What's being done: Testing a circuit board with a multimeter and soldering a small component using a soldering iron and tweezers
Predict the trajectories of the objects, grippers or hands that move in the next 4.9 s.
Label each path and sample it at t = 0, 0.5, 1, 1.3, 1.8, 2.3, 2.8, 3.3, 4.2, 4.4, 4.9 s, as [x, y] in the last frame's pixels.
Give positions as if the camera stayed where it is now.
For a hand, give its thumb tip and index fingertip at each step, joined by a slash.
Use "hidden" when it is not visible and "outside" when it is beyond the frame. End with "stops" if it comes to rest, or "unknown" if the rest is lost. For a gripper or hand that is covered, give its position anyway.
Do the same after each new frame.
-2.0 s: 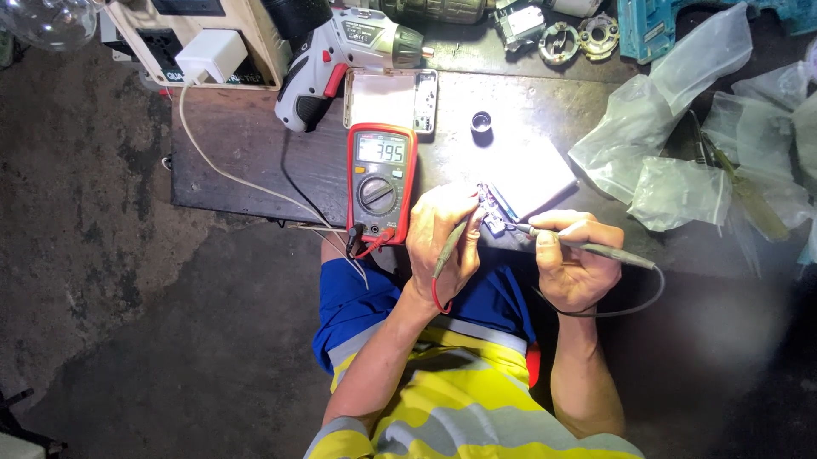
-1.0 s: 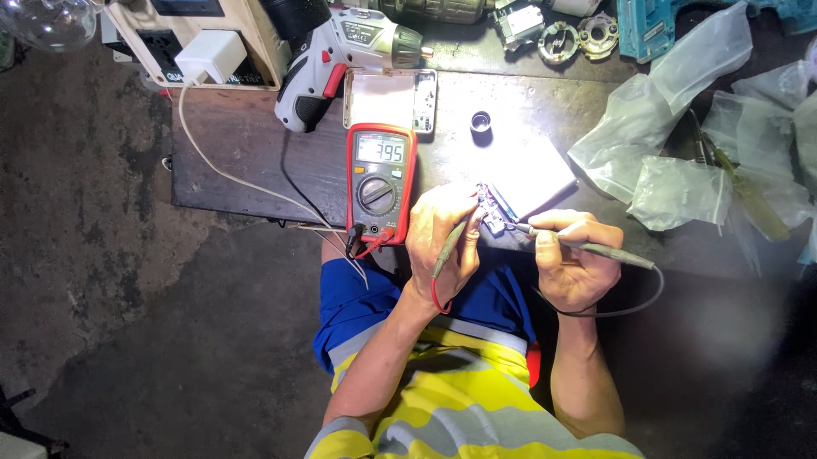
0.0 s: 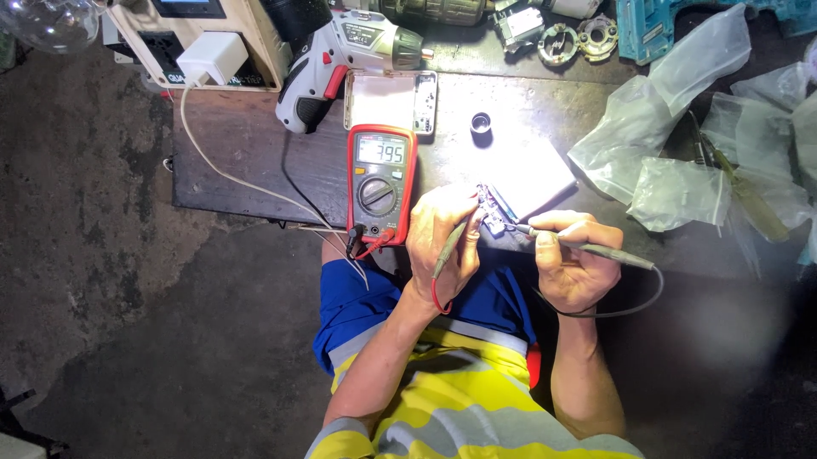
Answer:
left hand: [480, 214]/[477, 205] [482, 215]/[477, 205] [480, 217]/[478, 205] [468, 221]/[468, 210] [468, 219]/[469, 210] [477, 221]/[477, 208] [481, 214]/[478, 204] [478, 217]/[476, 205] [465, 221]/[465, 215] stops

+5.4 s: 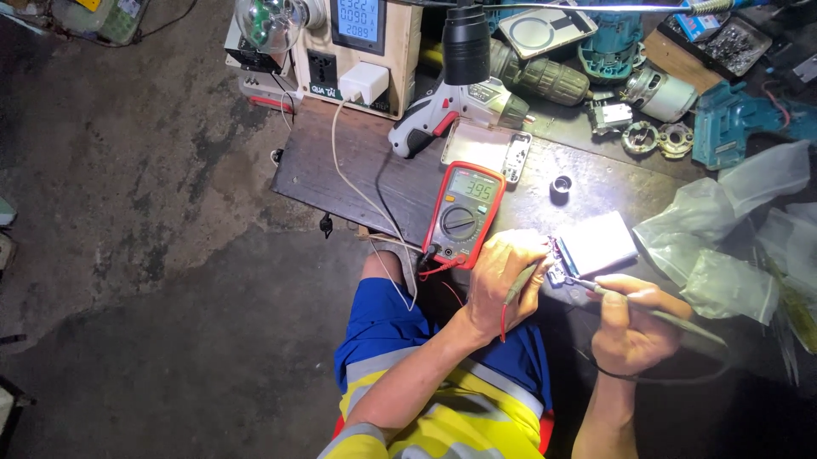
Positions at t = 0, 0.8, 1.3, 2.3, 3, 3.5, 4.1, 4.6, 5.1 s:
test probe with red lead: [520, 283] [481, 266] hidden hidden hidden hidden hidden hidden hidden
test probe with black lead: [646, 310] [585, 383] [539, 373] hidden hidden hidden hidden hidden hidden
yellow box lid: hidden hidden hidden hidden hidden hidden hidden [487, 392] [506, 380]
left hand: [542, 261]/[543, 255] [505, 266]/[451, 208] [487, 263]/[450, 225] [623, 307]/[639, 284] [505, 307]/[487, 289] [576, 399]/[590, 382] [548, 296]/[534, 265] [473, 402]/[475, 356] [481, 354]/[505, 335]
right hand: [615, 291]/[639, 296] [589, 432]/[568, 377] [530, 380]/[523, 355] [551, 342]/[564, 327] [543, 293]/[554, 311] [601, 332]/[602, 334] [537, 328]/[550, 315] [525, 372]/[528, 349] [530, 349]/[581, 331]

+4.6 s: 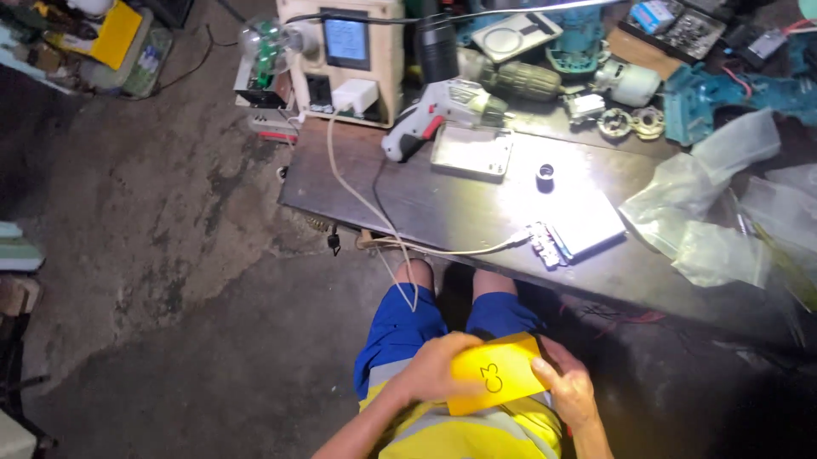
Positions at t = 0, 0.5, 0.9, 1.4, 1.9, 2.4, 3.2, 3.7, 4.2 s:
yellow box lid: [495, 374] [516, 356] [510, 365] [509, 375] [559, 380] [564, 312] [580, 300] stops
yellow box base with parts bags: hidden hidden hidden hidden [494, 353] [495, 364] [503, 349] [507, 323] [491, 306]
small clear zip bag: hidden hidden hidden hidden hidden [501, 363] [506, 350] [517, 318] [541, 293]
left hand: [483, 387]/[483, 344] [488, 341]/[512, 323] [489, 343]/[525, 347] [490, 336]/[520, 343] [475, 318]/[506, 332] [473, 326]/[524, 346] [496, 340]/[504, 337] [504, 307]/[514, 304] [490, 276]/[495, 277]
right hand: [536, 360]/[538, 338] [535, 330]/[586, 309] [489, 345]/[559, 317] [501, 355]/[567, 329] [583, 353]/[566, 355] [565, 268]/[589, 272] [515, 354]/[532, 321] [511, 320]/[535, 305] [543, 293]/[547, 297]

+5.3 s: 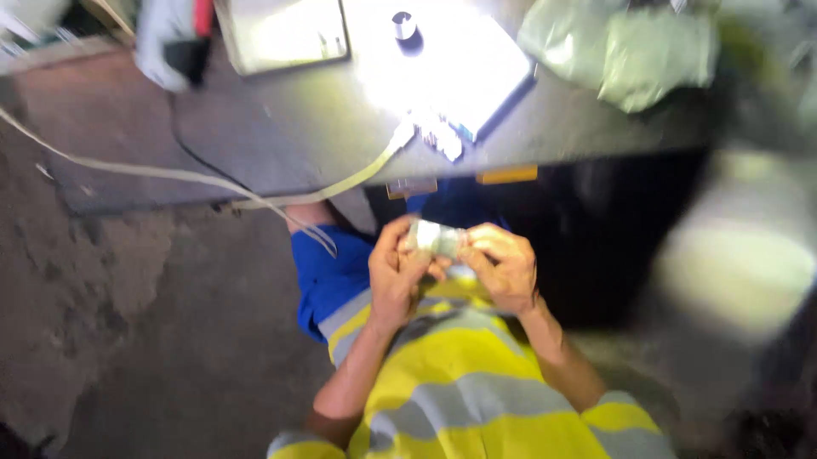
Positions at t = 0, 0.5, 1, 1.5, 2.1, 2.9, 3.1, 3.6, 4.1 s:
small clear zip bag: [438, 238] [444, 262] [444, 261] [443, 267] [436, 266] [400, 213] hidden hidden hidden
tiny component strip: hidden hidden hidden hidden hidden [470, 227] [487, 216] [484, 219] [475, 253]
left hand: [427, 255]/[416, 222] [431, 260]/[431, 256] [431, 261]/[429, 262] [435, 269]/[438, 267] [431, 269]/[430, 274] [397, 223]/[392, 226] [389, 173]/[376, 169] [436, 204]/[413, 169] [465, 258]/[469, 249]
right hand: [458, 245]/[465, 260] [478, 266]/[484, 251] [472, 269]/[476, 261] [465, 265]/[467, 262] [462, 265]/[459, 261] [495, 228]/[495, 233] [513, 221]/[511, 221] [505, 223]/[506, 223] [485, 255]/[489, 258]

